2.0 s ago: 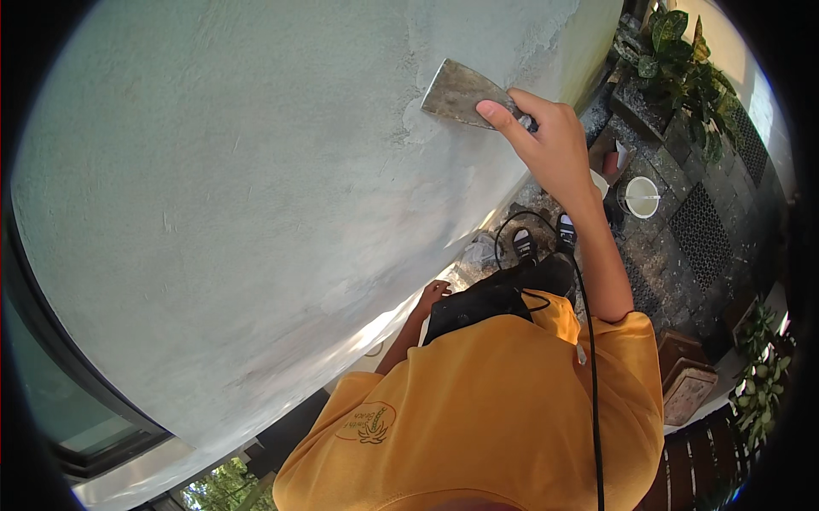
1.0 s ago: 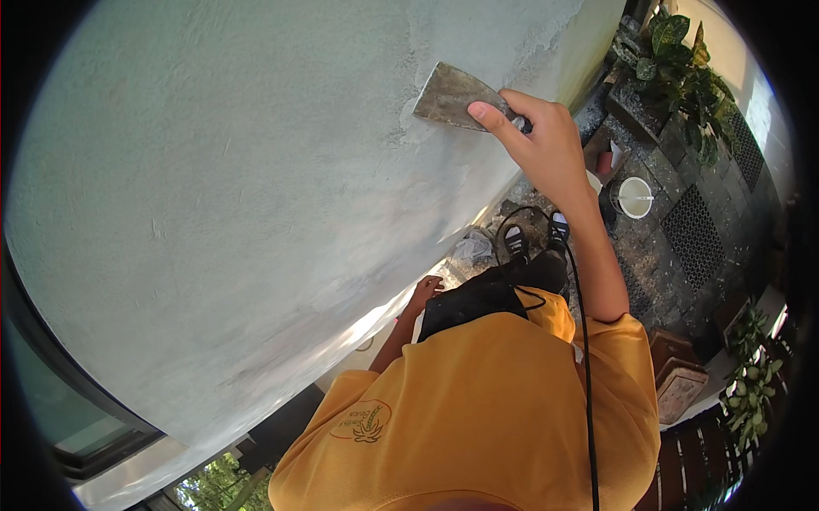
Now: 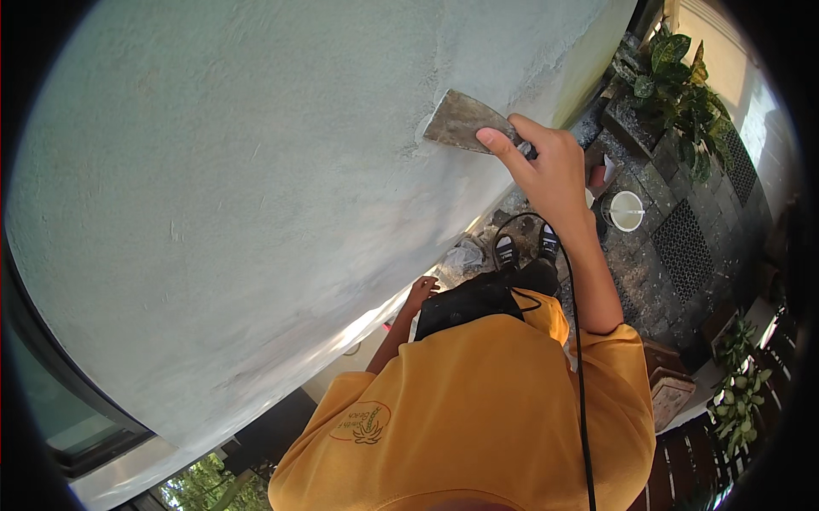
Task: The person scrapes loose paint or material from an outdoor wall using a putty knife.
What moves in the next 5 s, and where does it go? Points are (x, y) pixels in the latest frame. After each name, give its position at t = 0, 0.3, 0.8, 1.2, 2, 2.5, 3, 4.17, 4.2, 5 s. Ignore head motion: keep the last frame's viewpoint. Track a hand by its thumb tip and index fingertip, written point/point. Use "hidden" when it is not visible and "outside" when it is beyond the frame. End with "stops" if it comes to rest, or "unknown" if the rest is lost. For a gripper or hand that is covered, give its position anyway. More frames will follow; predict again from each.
metal putty knife with dark handle: (479, 128) (474, 124) (479, 119) (474, 120) (490, 133) (491, 126) (478, 132) (478, 122) (479, 125) (474, 147)
left hand: (435, 277)/(438, 278) (440, 280)/(444, 282) (445, 273)/(449, 275) (444, 277)/(447, 278) (450, 274)/(454, 276) (438, 280)/(442, 282) (436, 296)/(439, 297) (441, 293)/(444, 294) (440, 293)/(444, 293) (431, 299)/(434, 299)
right hand: (476, 136)/(516, 150) (473, 135)/(518, 144) (481, 132)/(524, 139) (470, 131)/(515, 134) (491, 142)/(532, 143) (492, 142)/(526, 130) (486, 139)/(540, 145) (486, 143)/(522, 126) (485, 148)/(524, 133) (473, 155)/(511, 175)

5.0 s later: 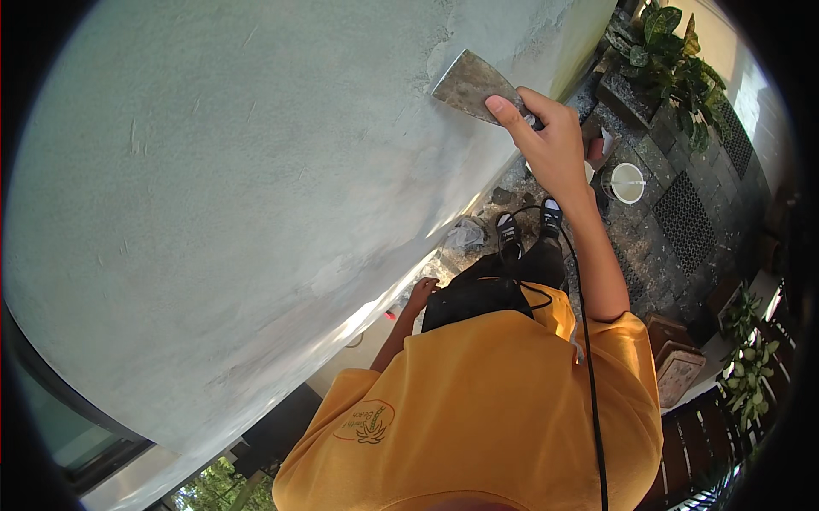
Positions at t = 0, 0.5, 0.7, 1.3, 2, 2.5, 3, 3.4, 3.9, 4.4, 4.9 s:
metal putty knife with dark handle: (486, 95) (467, 88) (479, 100) (504, 94) (474, 78) (562, 73) (617, 206) (631, 224) (634, 211) (632, 198) (598, 182)
left hand: (435, 280)/(438, 280) (440, 271)/(443, 272) (439, 269)/(443, 270) (442, 278)/(446, 278) (446, 271)/(449, 271) (446, 266)/(450, 266) (525, 189)/(532, 172) (446, 129)/(452, 69) (388, 285)/(368, 266) (330, 303)/(296, 301) (332, 268)/(327, 264)
right hand: (488, 99)/(525, 126) (469, 95)/(509, 124) (479, 104)/(517, 135) (497, 103)/(534, 107) (493, 75)/(526, 50) (566, 86)/(591, 88) (614, 209)/(622, 216) (632, 234)/(639, 232) (634, 218)/(639, 219) (638, 210)/(631, 206) (602, 201)/(602, 182)

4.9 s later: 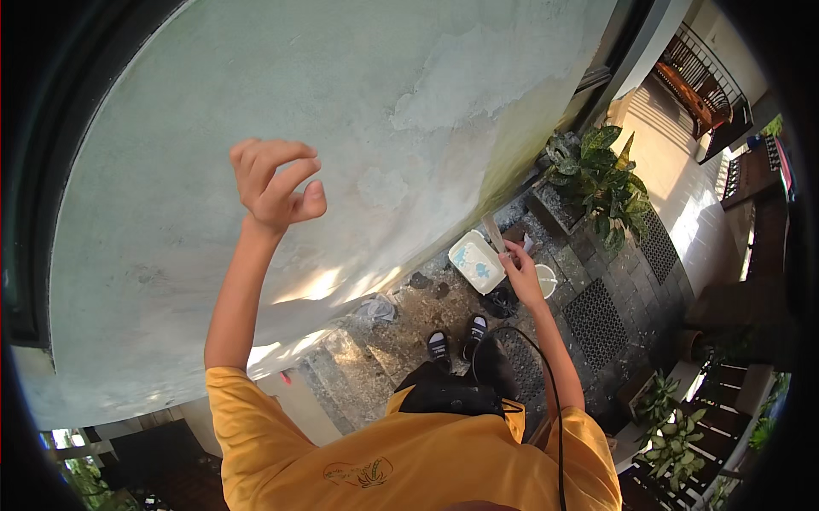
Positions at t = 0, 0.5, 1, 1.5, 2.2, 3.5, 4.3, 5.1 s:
metal putty knife with dark handle: (499, 244) (526, 250) (559, 249) (568, 255) (566, 265) (502, 283) (485, 266) (447, 287)
left hand: (308, 166)/(309, 160) (420, 53)/outside (435, 37)/outside (378, 117)/(357, 63) (385, 121)/(332, 85) (321, 265)/(277, 253) (324, 248)/(281, 257) (249, 235)/(204, 210)
right hand: (500, 258)/(503, 246) (523, 263)/(525, 262) (557, 258)/(558, 259) (566, 261)/(568, 262) (564, 273)/(567, 273) (500, 293)/(504, 292) (487, 272)/(492, 275) (447, 295)/(450, 297)

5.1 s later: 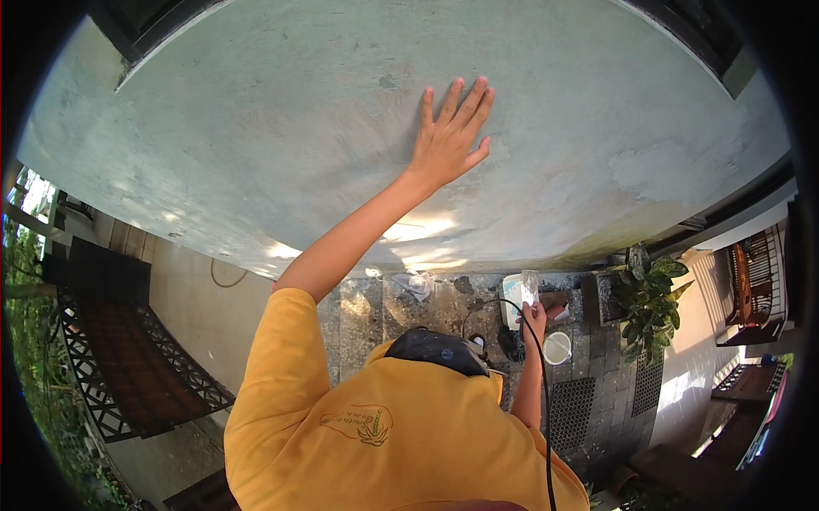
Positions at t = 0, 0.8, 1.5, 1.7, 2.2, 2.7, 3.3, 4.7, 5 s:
metal putty knife with dark handle: (530, 296) (524, 293) (518, 291) (513, 280) (495, 274) (485, 265) (403, 198) (476, 257) (501, 272)
left hand: (483, 140)/(487, 91) (367, 126)/(325, 87) (389, 201)/(380, 164) (387, 218)/(381, 185) (380, 199)/(373, 166) (405, 253)/(405, 225) (364, 352)/(361, 350) (309, 171)/(273, 157) (313, 144)/(275, 121)
right hand: (526, 302)/(526, 305) (520, 300)/(522, 305) (516, 298)/(516, 303) (513, 289)/(510, 292) (495, 283)/(494, 285) (487, 274)/(490, 277) (423, 202)/(422, 199) (480, 265)/(484, 271) (503, 279)/(503, 283)

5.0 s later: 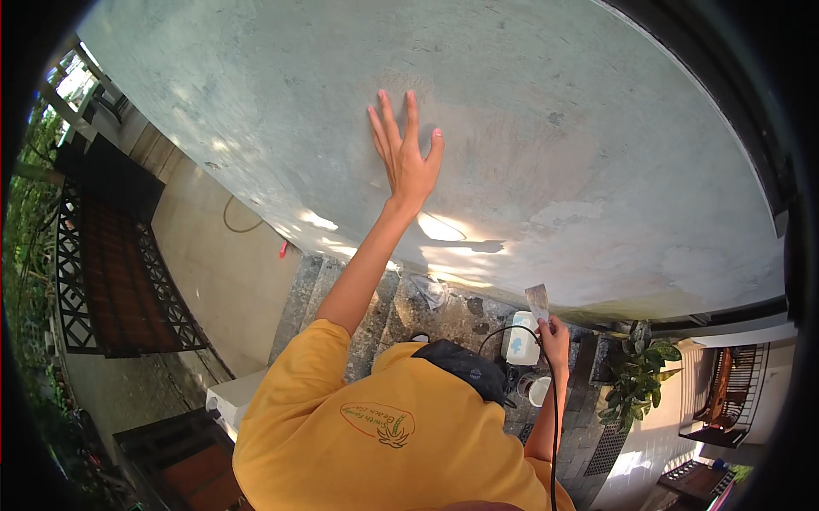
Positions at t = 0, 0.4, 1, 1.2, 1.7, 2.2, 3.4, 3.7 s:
metal putty knife with dark handle: (541, 312) (534, 305) (526, 286) (515, 272) (447, 203) (406, 117) (421, 119) (479, 220)
left hand: (436, 134)/(410, 93) (431, 116)/(408, 74) (414, 112)/(398, 72) (405, 116)/(400, 77) (348, 60)/(337, 23) (337, 62)/(327, 19) (344, 62)/(335, 23) (392, 67)/(353, 20)
right hand: (542, 319)/(540, 322) (535, 313)/(533, 319) (525, 293)/(522, 298) (515, 279)/(513, 284) (442, 204)/(438, 207) (398, 113)/(394, 124) (414, 118)/(408, 126) (474, 216)/(468, 215)

